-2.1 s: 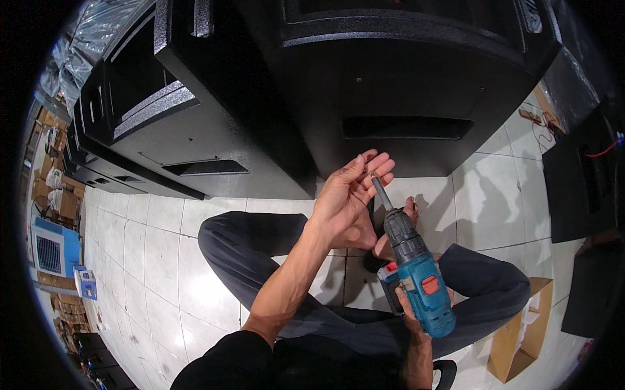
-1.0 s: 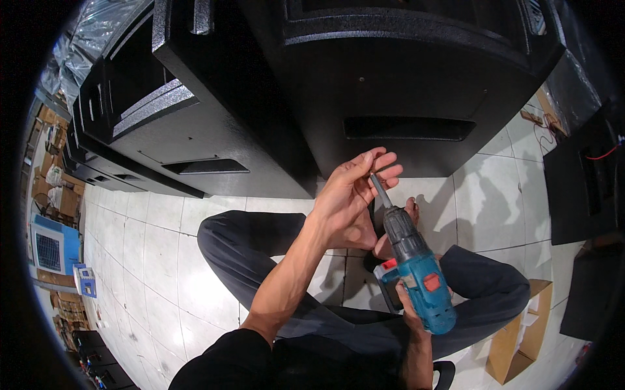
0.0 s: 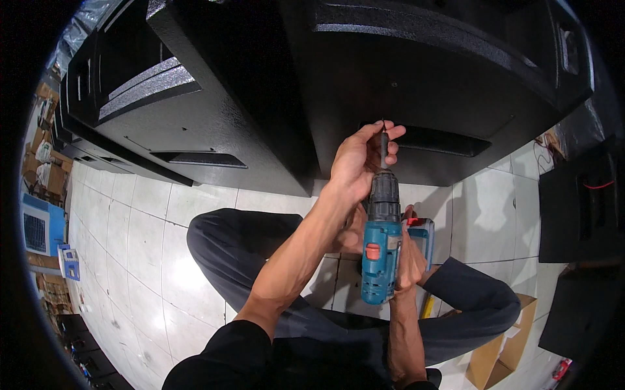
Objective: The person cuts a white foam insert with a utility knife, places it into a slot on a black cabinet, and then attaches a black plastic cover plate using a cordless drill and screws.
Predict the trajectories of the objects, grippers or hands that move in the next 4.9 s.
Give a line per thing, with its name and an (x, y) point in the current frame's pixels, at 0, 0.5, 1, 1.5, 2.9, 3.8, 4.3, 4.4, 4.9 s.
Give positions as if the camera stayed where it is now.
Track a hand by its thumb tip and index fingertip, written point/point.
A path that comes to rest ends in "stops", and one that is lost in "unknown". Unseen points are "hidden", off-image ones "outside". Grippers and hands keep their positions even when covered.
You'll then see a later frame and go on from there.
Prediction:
teal cordless drill: (383, 239) (383, 239) (384, 238) (386, 238) (376, 227) (505, 321) (486, 368) (477, 363) (476, 362)
left hand: (380, 123)/(389, 125) (379, 122)/(388, 124) (379, 122)/(389, 124) (374, 122)/(392, 128) (359, 188)/(390, 196) (351, 227)/(358, 232) (361, 241)/(363, 243) (363, 242)/(364, 246) (369, 250)/(369, 251)
right hand: (378, 246)/(404, 225) (375, 246)/(406, 225) (376, 244)/(404, 224) (372, 246)/(389, 229) (391, 237)/(404, 208) (486, 337)/(487, 319) (477, 369)/(479, 371) (470, 362)/(468, 365) (470, 361)/(467, 363)

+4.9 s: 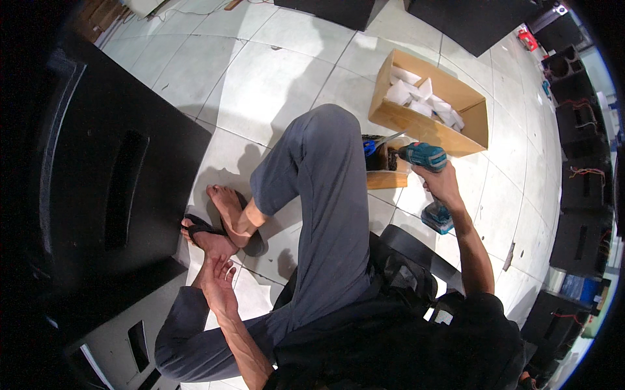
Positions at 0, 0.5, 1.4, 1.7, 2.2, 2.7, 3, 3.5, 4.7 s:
teal cordless drill: (425, 158) (507, 181) (312, 192) (305, 194) (291, 212) (533, 80) (444, 76) (235, 174) (221, 173)
small dark screw: hidden (337, 150) (168, 268) (166, 266) (159, 273) outside (152, 42) (120, 150) (122, 143)
left hand: (208, 261)/(217, 256) (238, 210)/(243, 196) (181, 253)/(183, 244) (181, 251)/(182, 242) (171, 252)/(169, 238) unknown
right hand: (416, 167)/(421, 168) (497, 217)/(502, 187) (327, 235)/(319, 189) (318, 237)/(311, 190) (306, 260)/(298, 219) (518, 107)/(498, 84) (433, 110)/(431, 85) (230, 198)/(229, 171) (222, 172)/(206, 151)

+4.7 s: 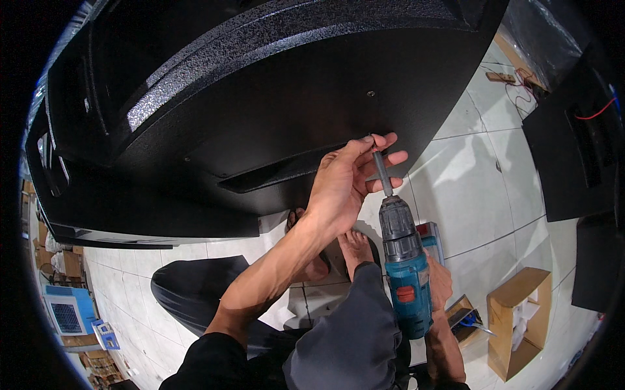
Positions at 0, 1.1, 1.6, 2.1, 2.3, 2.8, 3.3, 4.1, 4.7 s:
teal cordless drill: (407, 276) (412, 273) (413, 266) (417, 255) (417, 248) (433, 282) (437, 292) (428, 286) (464, 290)
small dark screw: (374, 146) (372, 141) (371, 137) (364, 134) (364, 134) hidden hidden hidden hidden
left hand: (366, 139)/(387, 145) (367, 138)/(389, 142) (361, 136)/(389, 141) (352, 193)/(362, 182) (333, 199)/(334, 179) (326, 213)/(324, 188) (285, 165)/(281, 128) (306, 154)/(322, 119) (248, 178)/(229, 136)
right hand: (404, 270)/(420, 249) (405, 271)/(419, 257) (401, 263)/(412, 254) (417, 252)/(432, 227) (415, 253)/(434, 227) (425, 289)/(448, 270) (420, 314)/(427, 309) (411, 308)/(433, 301) (437, 295)/(453, 283)

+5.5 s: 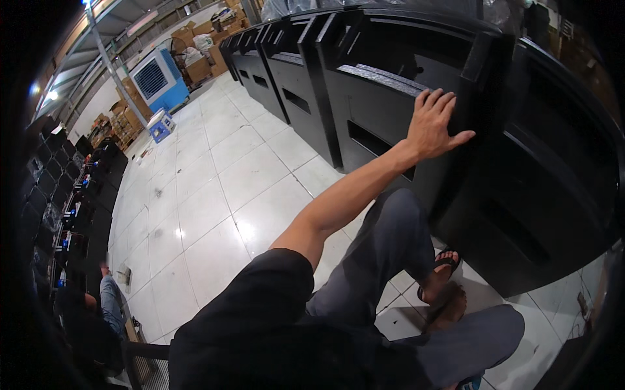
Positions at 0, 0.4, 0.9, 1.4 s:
teal cordless drill: (471, 383) (464, 384) (457, 385) (448, 386)
left hand: (469, 132)/(451, 97) (468, 127)/(452, 96) (471, 129)/(455, 96) (458, 120)/(443, 91)
right hand: (455, 355)/(468, 358) (452, 349)/(466, 352) (448, 362)/(461, 366) (444, 375)/(446, 380)

